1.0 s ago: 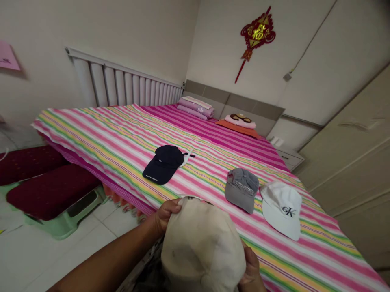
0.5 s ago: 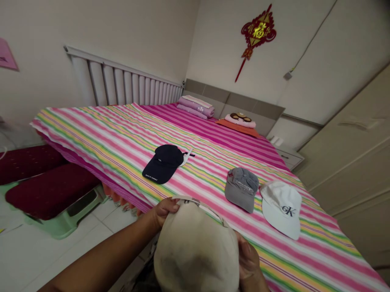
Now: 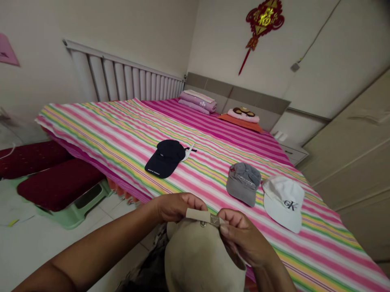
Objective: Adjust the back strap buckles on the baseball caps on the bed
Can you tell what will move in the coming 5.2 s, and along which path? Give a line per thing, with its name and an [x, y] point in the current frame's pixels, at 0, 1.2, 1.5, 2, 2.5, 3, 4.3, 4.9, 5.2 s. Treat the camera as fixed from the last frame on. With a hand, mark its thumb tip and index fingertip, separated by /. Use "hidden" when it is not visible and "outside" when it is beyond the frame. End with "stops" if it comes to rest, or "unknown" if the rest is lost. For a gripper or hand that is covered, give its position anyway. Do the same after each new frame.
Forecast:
beige baseball cap: [203, 258] [199, 266] [198, 268] [197, 267] [196, 266] [196, 258] [197, 221] [203, 208] [208, 200]
left hand: [198, 216]/[206, 218] [213, 226]/[208, 228] [212, 228]/[206, 229] [208, 213]/[211, 227] [211, 222]/[213, 227] [211, 211]/[207, 217] [185, 201]/[190, 194] [185, 188]/[190, 187] [186, 176]/[191, 174]
right hand: [223, 227]/[220, 229] [223, 226]/[223, 233] [220, 223]/[223, 233] [217, 224]/[222, 233] [217, 224]/[223, 233] [224, 221]/[218, 232] [224, 201]/[220, 199] [220, 234]/[216, 221] [229, 223]/[226, 214]

